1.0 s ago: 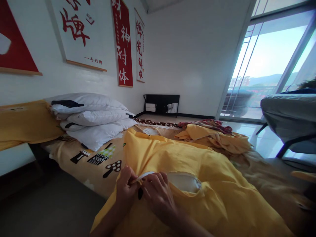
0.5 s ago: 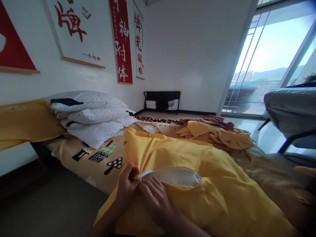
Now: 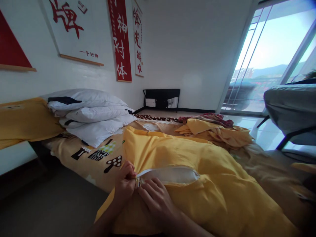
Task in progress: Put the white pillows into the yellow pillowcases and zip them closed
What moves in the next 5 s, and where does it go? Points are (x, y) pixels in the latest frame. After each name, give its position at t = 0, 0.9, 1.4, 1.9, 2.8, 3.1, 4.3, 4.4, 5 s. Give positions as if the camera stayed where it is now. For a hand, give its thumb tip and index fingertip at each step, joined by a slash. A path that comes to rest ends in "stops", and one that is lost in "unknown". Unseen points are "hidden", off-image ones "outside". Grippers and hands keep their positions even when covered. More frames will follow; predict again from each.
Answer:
pillow in yellow rabbit pillowcase: (184, 183) (169, 181) (167, 171) (186, 163) (174, 167) (175, 166) (176, 167) (176, 167) (180, 170)
left hand: (133, 175)/(130, 181) (123, 151)/(115, 155) unknown
right hand: (142, 195)/(137, 195) (230, 181)/(228, 181) (213, 167)/(215, 169) (225, 167)/(216, 162) (217, 173)/(214, 170) (220, 170)/(216, 170) (219, 165)/(220, 167) (218, 166)/(218, 167) (220, 169)/(220, 168)

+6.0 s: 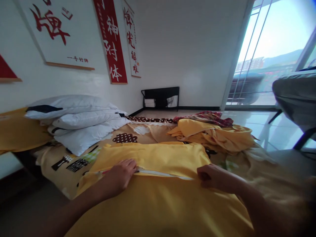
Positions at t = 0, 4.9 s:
pillow in yellow rabbit pillowcase: (156, 188) (161, 184)
left hand: (134, 169)/(135, 176) (91, 187)/(91, 190)

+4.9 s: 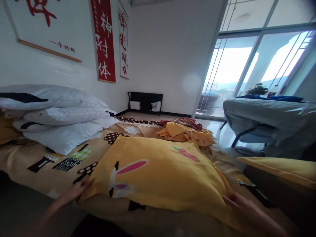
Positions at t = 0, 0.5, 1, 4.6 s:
pillow in yellow rabbit pillowcase: (158, 172) (157, 175) (155, 171) (153, 179)
left hand: (94, 182)/(91, 186) (78, 179)/(78, 185) (113, 153)/(115, 145) (128, 155)/(132, 146)

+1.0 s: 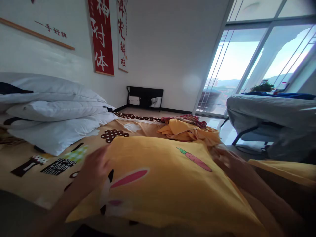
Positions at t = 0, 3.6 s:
pillow in yellow rabbit pillowcase: (160, 179) (158, 189)
left hand: (110, 156)/(112, 147) (127, 159)/(133, 148)
right hand: (214, 156)/(213, 151) (188, 159)/(190, 145)

